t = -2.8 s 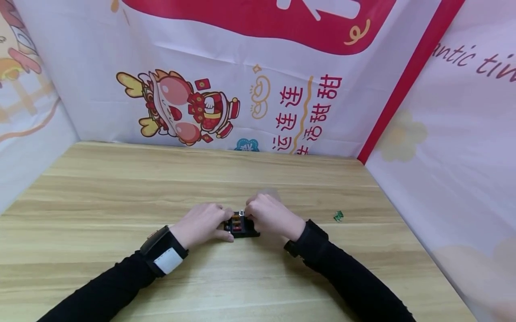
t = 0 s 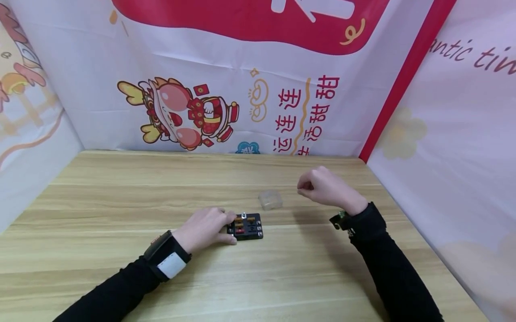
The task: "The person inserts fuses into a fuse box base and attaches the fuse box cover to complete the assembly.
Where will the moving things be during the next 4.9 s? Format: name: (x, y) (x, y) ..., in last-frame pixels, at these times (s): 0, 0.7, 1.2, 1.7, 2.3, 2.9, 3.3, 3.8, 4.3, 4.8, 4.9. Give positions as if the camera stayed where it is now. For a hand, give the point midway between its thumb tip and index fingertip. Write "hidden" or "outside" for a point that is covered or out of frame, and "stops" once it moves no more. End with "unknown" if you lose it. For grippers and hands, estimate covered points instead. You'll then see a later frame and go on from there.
green blade fuse: (339, 218) (339, 218) (339, 218) hidden hidden hidden hidden hidden hidden (316, 196) (315, 197)
right hand: (294, 191) (320, 194) (333, 209) (337, 216) (337, 216) (329, 216) (326, 214) (323, 210) (319, 205) (312, 198) (311, 197)

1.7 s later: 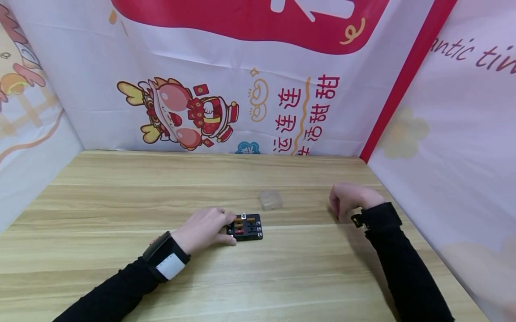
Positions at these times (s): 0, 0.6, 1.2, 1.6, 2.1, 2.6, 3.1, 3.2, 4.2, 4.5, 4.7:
right hand: (337, 216) (337, 217) (329, 217) (326, 215) (323, 210) (319, 206) (312, 199) (311, 198) (304, 195) stops

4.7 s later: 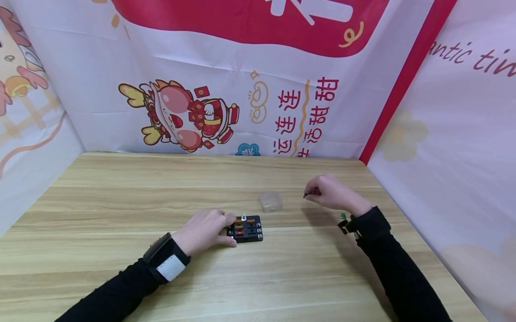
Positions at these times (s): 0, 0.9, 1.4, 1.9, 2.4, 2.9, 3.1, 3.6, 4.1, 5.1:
green blade fuse: (305, 196) (300, 198) (296, 201) (292, 204) (287, 206) (278, 211) (274, 213) (265, 219) (258, 223) (251, 225)
right hand: (302, 198) (297, 199) (293, 202) (289, 205) (284, 208) (275, 213) (272, 215) (262, 221) (255, 225) (249, 225)

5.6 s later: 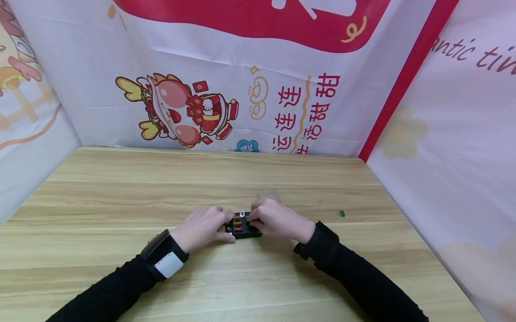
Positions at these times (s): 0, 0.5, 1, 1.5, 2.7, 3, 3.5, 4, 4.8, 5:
right hand: (247, 223) (247, 223) (249, 223) (250, 222) (252, 221) (252, 221) (249, 223) (248, 222) (251, 217) (257, 211)

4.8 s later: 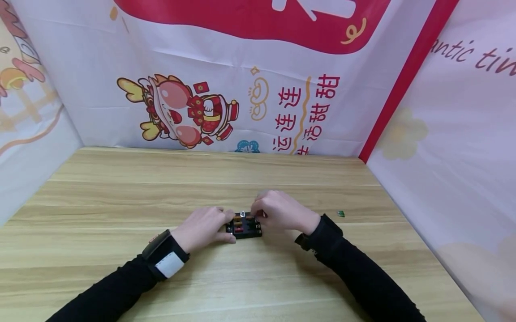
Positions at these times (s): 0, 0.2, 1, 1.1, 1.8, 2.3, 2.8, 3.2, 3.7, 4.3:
right hand: (252, 217) (257, 211) (275, 201) (278, 201) (309, 192) (327, 199) (337, 209) (338, 212) stops

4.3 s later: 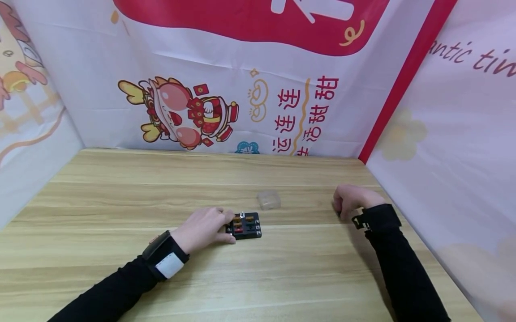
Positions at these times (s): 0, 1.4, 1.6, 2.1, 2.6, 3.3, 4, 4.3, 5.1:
green blade fuse: hidden hidden hidden (327, 197) (323, 196) (316, 195) (303, 195) (299, 197) (286, 205)
right hand: (338, 214) (332, 207) (330, 204) (323, 200) (320, 199) (312, 197) (299, 198) (296, 200) (283, 208)

